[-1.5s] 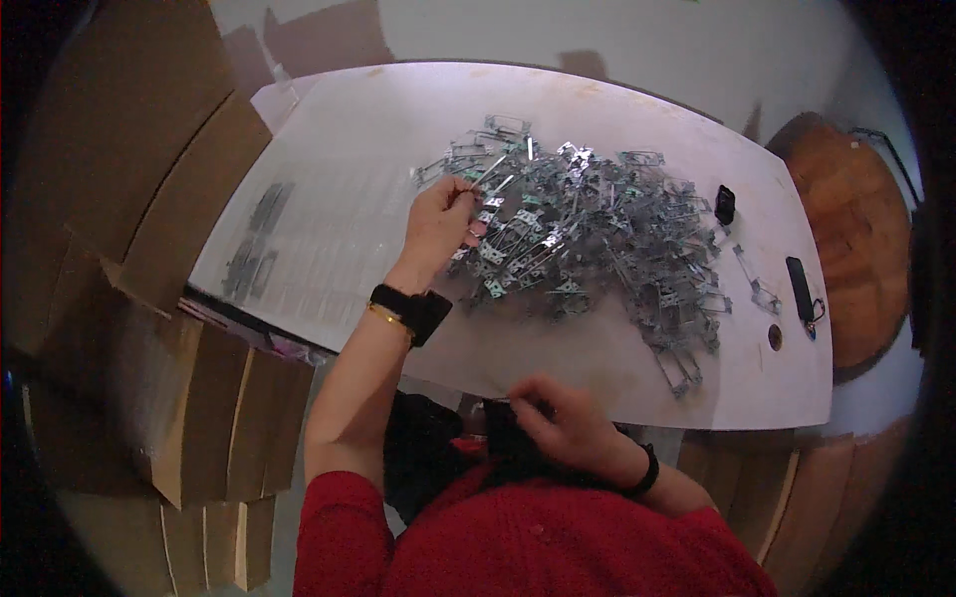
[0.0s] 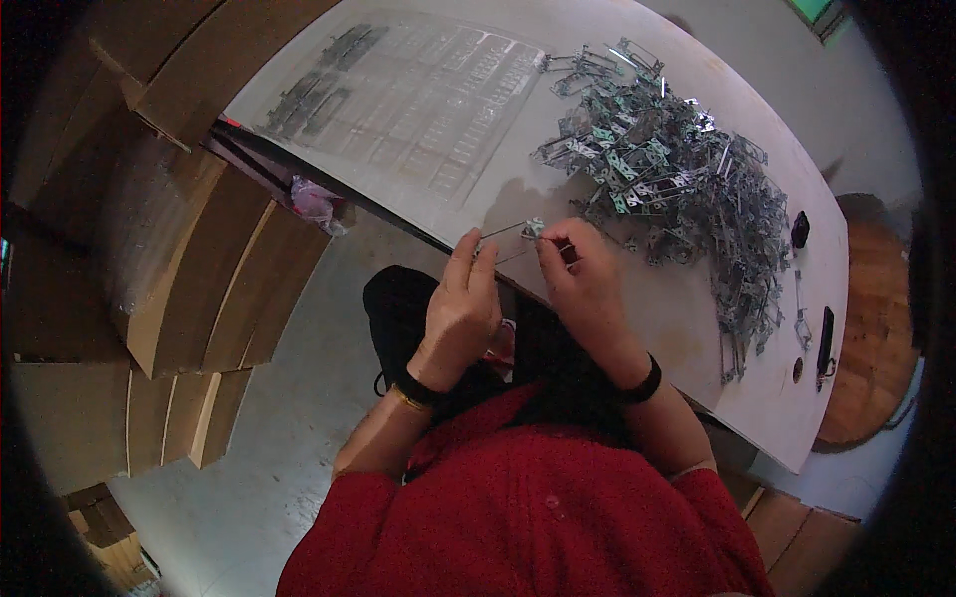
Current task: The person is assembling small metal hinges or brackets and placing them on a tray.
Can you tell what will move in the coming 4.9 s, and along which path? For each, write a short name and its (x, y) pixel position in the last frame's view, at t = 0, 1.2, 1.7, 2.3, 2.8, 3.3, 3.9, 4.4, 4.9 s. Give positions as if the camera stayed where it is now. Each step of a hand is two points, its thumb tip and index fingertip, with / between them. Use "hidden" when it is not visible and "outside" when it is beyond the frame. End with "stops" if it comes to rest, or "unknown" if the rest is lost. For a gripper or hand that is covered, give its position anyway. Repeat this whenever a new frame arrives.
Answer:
left hand: (483, 277)/(488, 245) (480, 264)/(470, 256) stops

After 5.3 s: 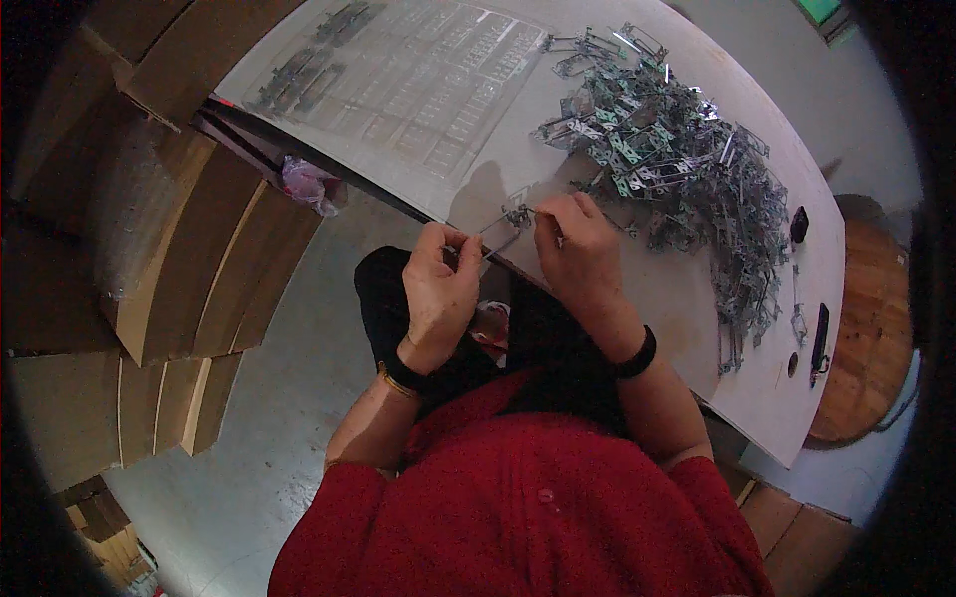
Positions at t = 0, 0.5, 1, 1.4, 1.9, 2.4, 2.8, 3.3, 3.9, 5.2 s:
thin metal pin tool: (532, 210) (539, 214) (539, 220) (538, 223) (543, 222) (548, 224) (542, 227) (544, 222) (532, 237) (544, 224)
left hand: (476, 239)/(465, 243) (473, 238)/(464, 245) (477, 239)/(465, 242) (479, 246)/(466, 247) (466, 243)/(456, 248) (471, 250)/(459, 252) stops
right hand: (544, 219)/(545, 211) (552, 225)/(552, 219) (552, 227)/(553, 222) (555, 233)/(555, 227) (560, 235)/(562, 228) (556, 234)/(557, 228) (552, 232)/(553, 230) (552, 235)/(553, 230) (543, 242)/(547, 237) (557, 236)/(559, 228)

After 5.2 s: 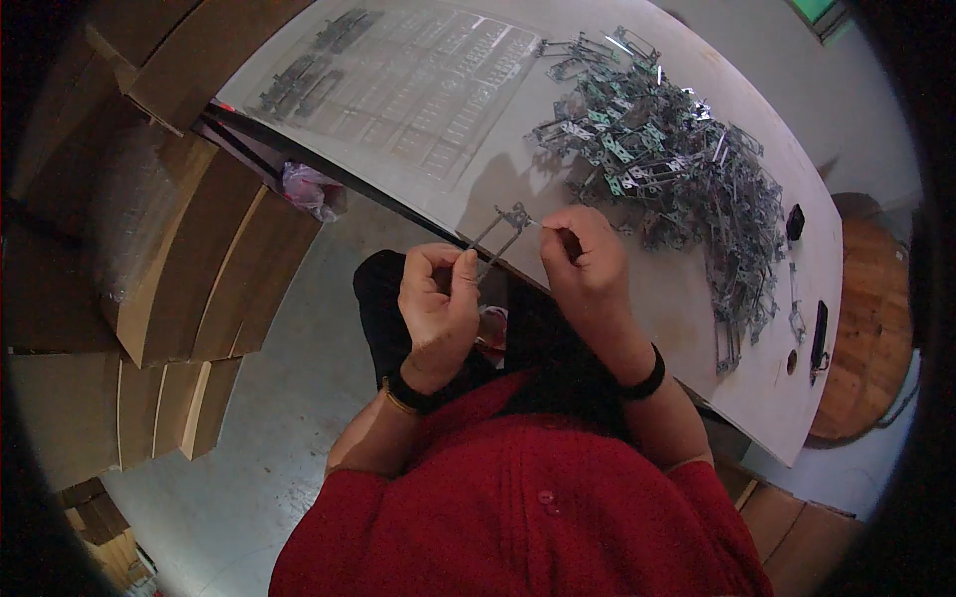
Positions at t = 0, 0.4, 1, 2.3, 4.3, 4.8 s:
metal hinge bracket: (494, 237) (499, 222) (528, 192) hidden (484, 241) (486, 244)
thin metal pin tool: (538, 224) (556, 226) (574, 236) (591, 243) (522, 227) (519, 227)
left hand: (468, 255)/(456, 257) (476, 232)/(463, 237) (511, 193)/(496, 194) (576, 161)/(590, 147) (462, 256)/(451, 260) (466, 261)/(452, 264)
right hand: (551, 235)/(552, 227) (567, 236)/(568, 229) (590, 249)/(593, 243) (597, 256)/(605, 248) (532, 235)/(533, 228) (529, 234)/(527, 222)

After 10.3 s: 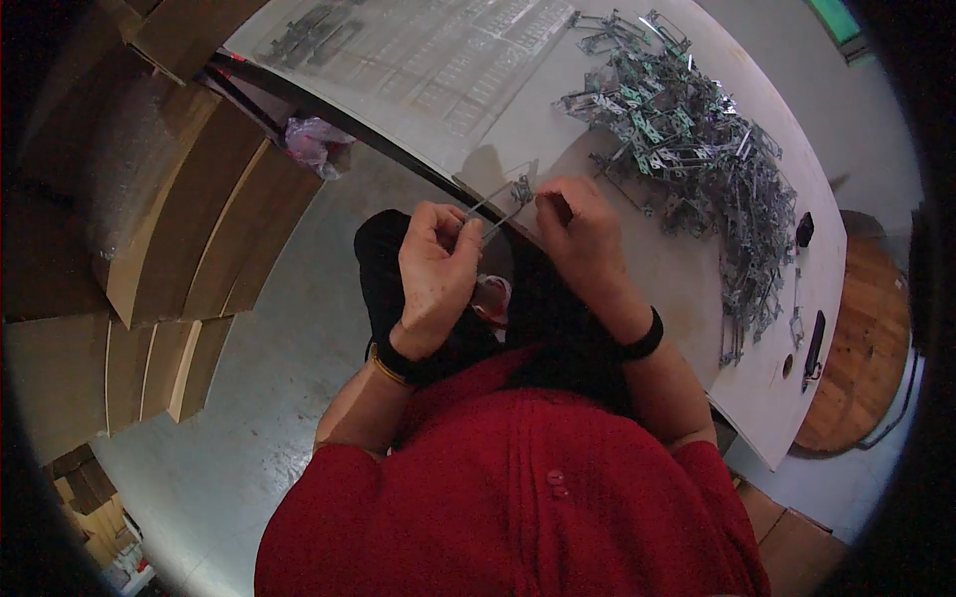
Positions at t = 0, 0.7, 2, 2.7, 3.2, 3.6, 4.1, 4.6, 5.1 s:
metal hinge bracket: (496, 207) (499, 199) (497, 203) (502, 207) (500, 203) (521, 174) (539, 168) (542, 180) (538, 178)
thin metal pin tool: (533, 193) (546, 185) (547, 194) (551, 196) (551, 190) (578, 202) (609, 231) stops
left hand: (477, 223)/(459, 228) (472, 234)/(453, 236) (474, 241)/(452, 243) (477, 243)/(457, 248) (472, 240)/(454, 237) (505, 207)/(499, 207) (506, 215)/(512, 197) (506, 209)/(518, 196) (518, 203)/(519, 176)
right hand: (544, 204)/(545, 194) (561, 195)/(562, 192) (564, 208)/(565, 203) (566, 206)/(567, 196) (568, 207)/(569, 200) (595, 216)/(597, 210) (623, 244)/(624, 239) (622, 248)/(624, 240) (619, 250)/(622, 245)

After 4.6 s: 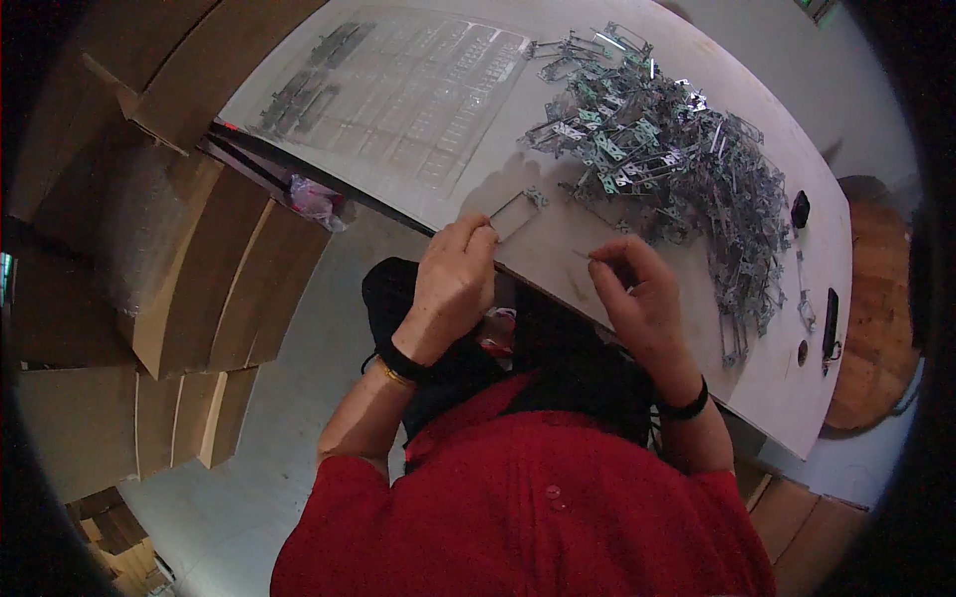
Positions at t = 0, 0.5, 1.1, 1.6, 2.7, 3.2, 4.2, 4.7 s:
metal hinge bracket: (514, 215) (512, 213) (516, 210) (337, 93) (330, 98) (323, 107) (325, 105) hidden
thin metal pin tool: (581, 255) (581, 261) (576, 259) (573, 255) (568, 262) (564, 264) (561, 266) (564, 277)
left hand: (485, 248)/(493, 234) (497, 240)/(494, 214) (502, 234)/(495, 223) (333, 130)/(327, 130) (321, 105)/(316, 101) (305, 111)/(308, 102) (302, 122)/(311, 113) (408, 75)/(402, 72)
right hand: (598, 268)/(599, 261) (595, 271)/(598, 265) (592, 269)/(595, 266) (586, 267)/(590, 263) (582, 272)/(585, 266) (579, 277)/(585, 272) (577, 281)/(581, 270) (580, 291)/(581, 281)

